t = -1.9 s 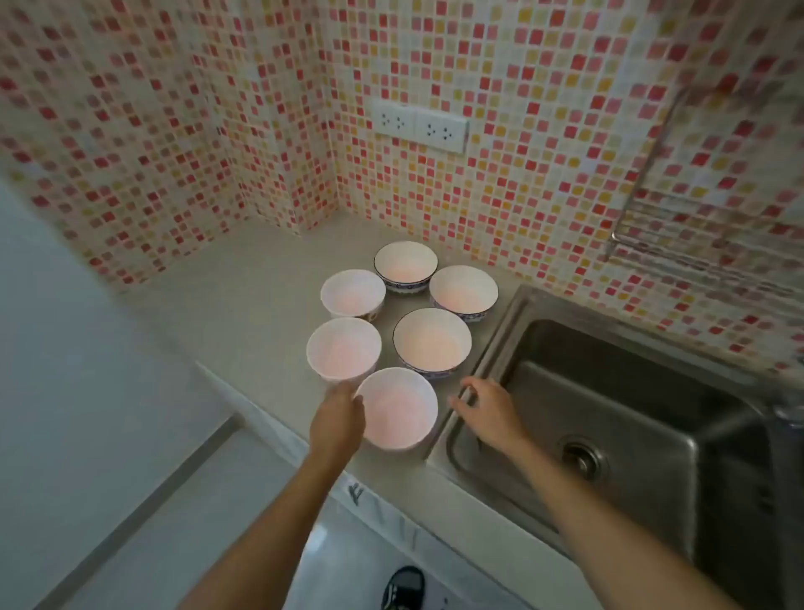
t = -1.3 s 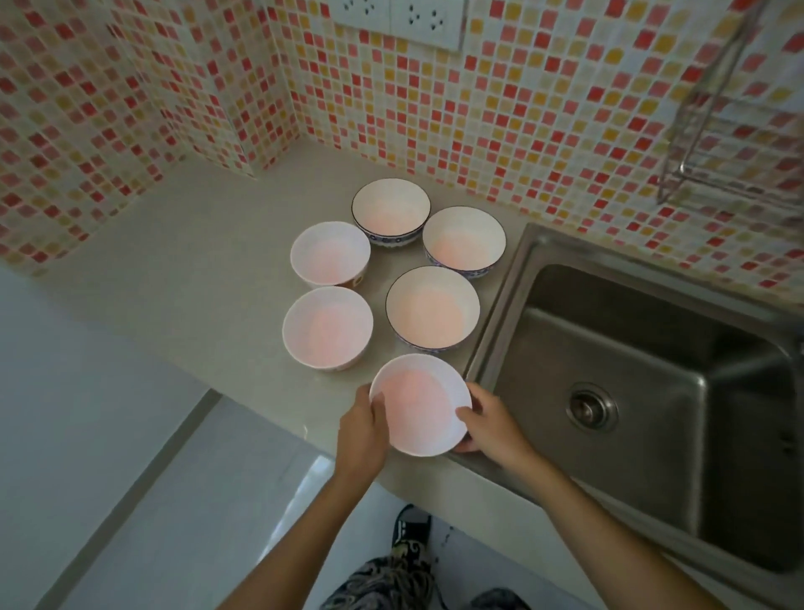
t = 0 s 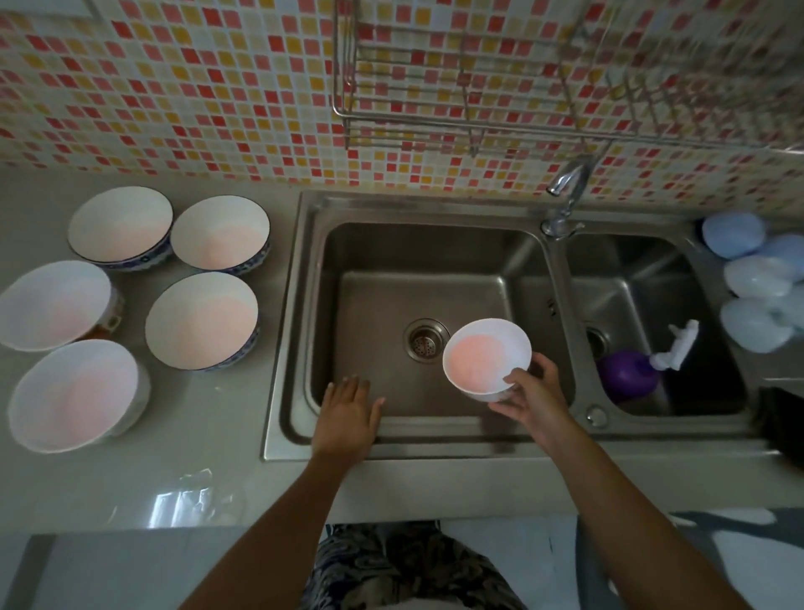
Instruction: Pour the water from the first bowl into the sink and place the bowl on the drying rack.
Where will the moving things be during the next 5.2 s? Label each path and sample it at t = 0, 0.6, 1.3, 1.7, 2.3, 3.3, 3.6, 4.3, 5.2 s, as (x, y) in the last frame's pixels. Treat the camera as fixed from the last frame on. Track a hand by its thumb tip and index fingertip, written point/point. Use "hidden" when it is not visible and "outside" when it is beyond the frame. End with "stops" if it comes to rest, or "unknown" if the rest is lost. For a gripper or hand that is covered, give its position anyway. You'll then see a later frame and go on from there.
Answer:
white bowl with green and brown cartoon print: (487, 360) (481, 357) (473, 349) (470, 350) (462, 370) (502, 324) (541, 256) (606, 28) (536, 70)
left hand: (380, 396)/(366, 378) (372, 397)/(366, 379) (373, 398)/(365, 381) (373, 399)/(366, 382) (373, 400)/(366, 383) (392, 331)/(391, 296) (464, 184)/(463, 132) (467, 155)/(457, 81) (455, 178)/(455, 84)
right hand: (504, 378)/(522, 356) (486, 371)/(517, 347) (470, 366)/(505, 331) (459, 372)/(491, 323) (483, 415)/(456, 370) (527, 321)/(542, 315) (592, 260)/(576, 263) (662, 33)/(659, 33) (537, 103)/(537, 33)

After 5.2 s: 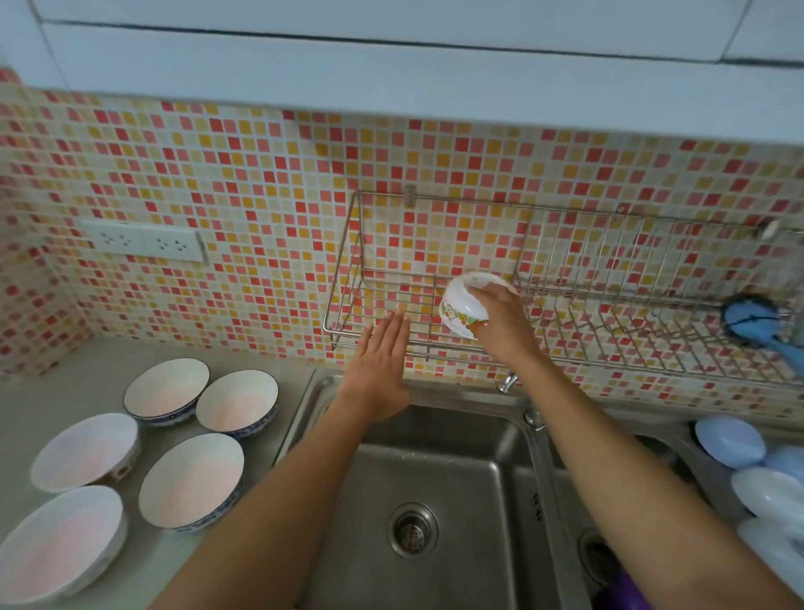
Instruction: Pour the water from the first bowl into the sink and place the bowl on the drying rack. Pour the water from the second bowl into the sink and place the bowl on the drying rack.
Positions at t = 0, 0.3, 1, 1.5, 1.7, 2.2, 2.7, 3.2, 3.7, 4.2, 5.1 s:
white bowl with orange cartoon print: (60, 545) (60, 545) (60, 545) (60, 545) (67, 537) (46, 514) (228, 455) (400, 510) (445, 539) (453, 542) (413, 541)
left hand: (408, 376)/(407, 315) (415, 373)/(407, 315) (183, 465)/(151, 423) (13, 546)/outside (16, 550)/outside outside (174, 440)/(195, 431) (338, 530)/(331, 502) (342, 591)/(327, 554) stops
right hand: (478, 325)/(472, 284) (463, 312)/(472, 282) (253, 396)/(265, 350) (82, 548)/(111, 536) (80, 550)/(118, 526) (84, 514)/(98, 494) (243, 472)/(262, 447) (410, 531)/(430, 509) (441, 558)/(459, 542) (436, 557)/(473, 544) (436, 601)/(427, 530)

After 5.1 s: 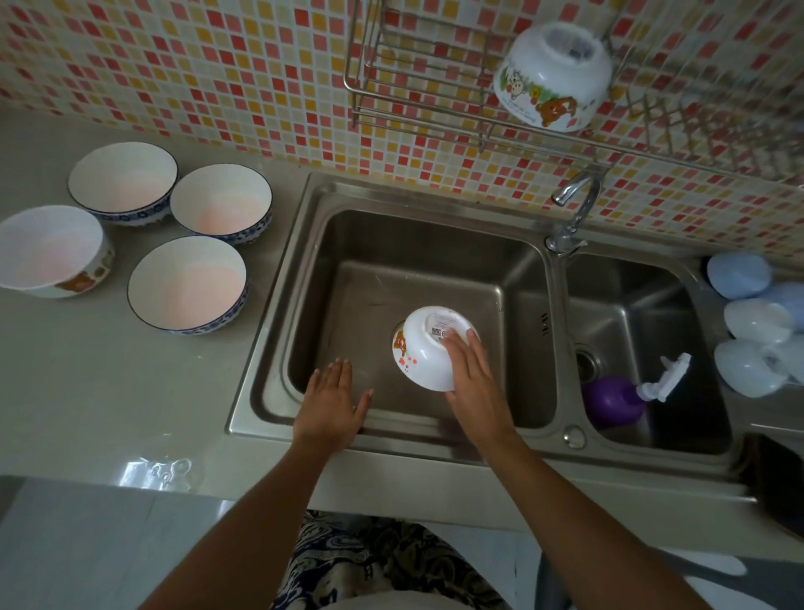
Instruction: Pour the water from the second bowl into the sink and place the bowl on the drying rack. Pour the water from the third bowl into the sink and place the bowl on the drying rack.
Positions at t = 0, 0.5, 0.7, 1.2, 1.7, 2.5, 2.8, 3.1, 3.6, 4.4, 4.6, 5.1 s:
white bowl with orange cartoon print: (433, 348) (459, 316) (477, 273) (503, 146) (475, 13) (437, 65) (431, 65) stops
white bowl with cartoon bears: (54, 252) (54, 252) (54, 252) (54, 252) (54, 252) (54, 252) (54, 252) (54, 252) (54, 252) (54, 252) (54, 252) (22, 261)
left hand: (368, 389)/(344, 358) (371, 360)/(351, 318) (388, 252)/(373, 194) (417, 142)/(399, 55) (417, 148)/(401, 52) (423, 145)/(401, 53) (422, 146)/(400, 53) (418, 150)/(398, 55) (411, 170)/(390, 77) outside outside outside
right hand: (451, 394)/(448, 340) (462, 326)/(490, 311) (511, 276)/(506, 278) (565, 149)/(539, 153) (458, 25)/outside (450, 100)/(455, 25) (447, 72)/(478, 32) (440, 83)/(464, 40) (441, 81)/(471, 33) (61, 235)/(85, 188) (52, 248)/(76, 243) (61, 279)/(70, 265)

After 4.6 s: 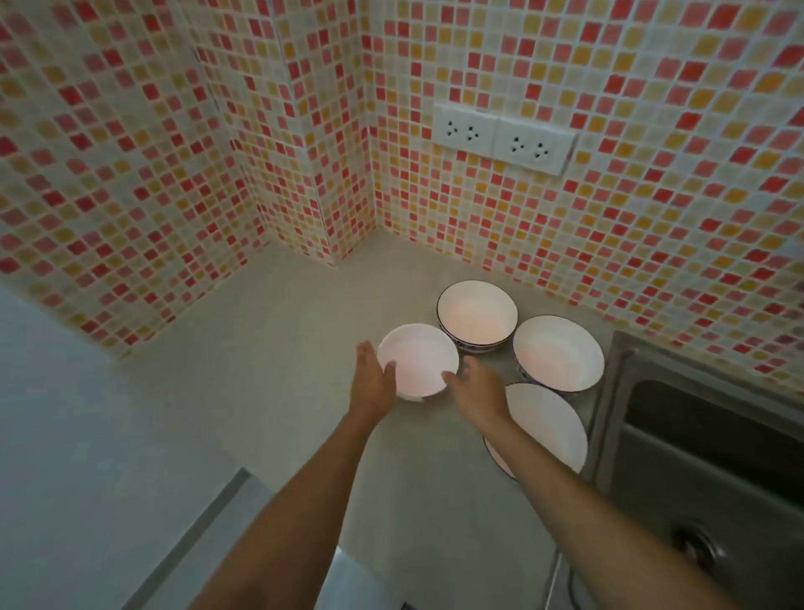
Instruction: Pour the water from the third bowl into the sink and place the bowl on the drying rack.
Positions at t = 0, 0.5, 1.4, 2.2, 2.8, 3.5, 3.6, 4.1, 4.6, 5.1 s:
white bowl with cartoon bears: (418, 361) (408, 370) (802, 546) outside outside outside outside outside stops
left hand: (389, 363)/(362, 345) (372, 363)/(367, 350) (740, 495)/(721, 469) outside/(656, 563) outside/(655, 557) outside/(657, 558) outside/(657, 558) outside/(657, 558) outside/(658, 558) outside/(674, 566)
right hand: (444, 373)/(453, 369) (436, 398)/(434, 381) outside outside outside outside outside outside outside outside

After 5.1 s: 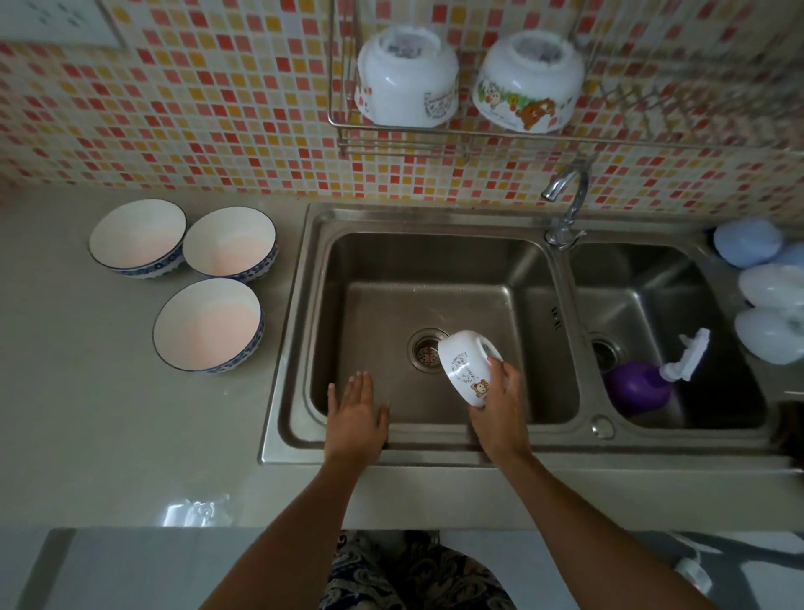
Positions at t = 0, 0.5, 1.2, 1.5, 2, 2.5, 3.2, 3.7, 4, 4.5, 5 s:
white bowl with cartoon bears: (470, 367) (492, 270) (509, 133) (497, 29) outside (402, 65) (415, 70) (403, 68) stops
left hand: (387, 398)/(365, 368) (408, 218)/(393, 164) (388, 159)/(367, 88) (389, 164)/(370, 89) (389, 167)/(367, 91) (388, 168)/(368, 92) (387, 171)/(370, 91) (390, 171)/(370, 92) (416, 128)/(395, 59) (387, 108)/(361, 51) (328, 157)/(290, 96)
right hand: (468, 407)/(489, 359) (524, 273)/(527, 272) (560, 138)/(539, 148) (534, 31)/(549, 36) (428, 51)/outside (415, 112)/(391, 26) (431, 94)/(434, 54) (409, 115)/(424, 56) (465, 80)/(486, 35) (458, 90)/(500, 50) (449, 97)/(478, 61)

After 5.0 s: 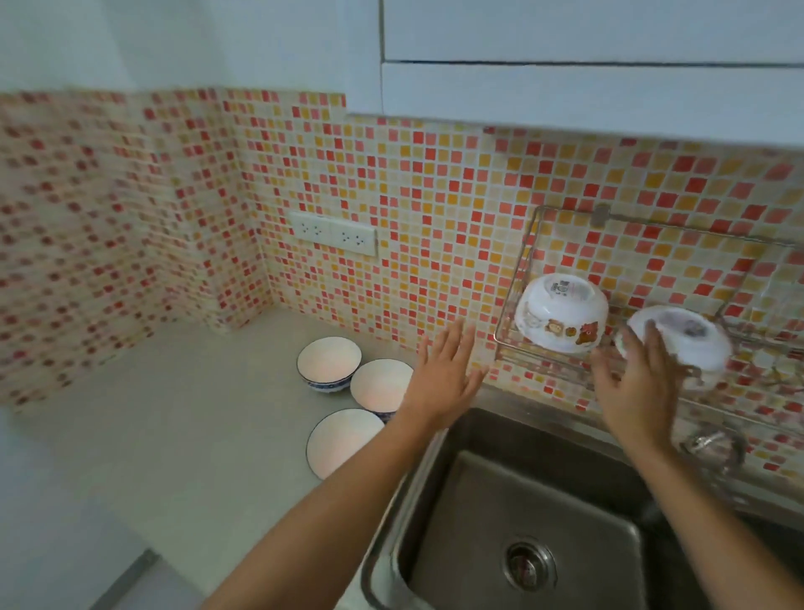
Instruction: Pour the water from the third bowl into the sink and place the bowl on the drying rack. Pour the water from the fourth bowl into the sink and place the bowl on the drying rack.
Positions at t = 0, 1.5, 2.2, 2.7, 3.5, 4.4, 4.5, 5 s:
blue-patterned bowl with dark rim: (343, 443) (413, 470) (564, 602) outside (583, 600) (584, 597) (585, 592) (583, 530)
left hand: (489, 364)/(475, 319) (398, 431)/(411, 432) (462, 598)/(457, 560) (461, 602)/(449, 556) (462, 601)/(450, 555) (462, 599)/(450, 555) (462, 601)/(450, 554) (498, 472)/(490, 426)
right hand: (594, 348)/(623, 326) (436, 515)/(439, 491) outside outside outside/(609, 601) outside/(619, 607) outside/(620, 600) (606, 544)/(615, 545)

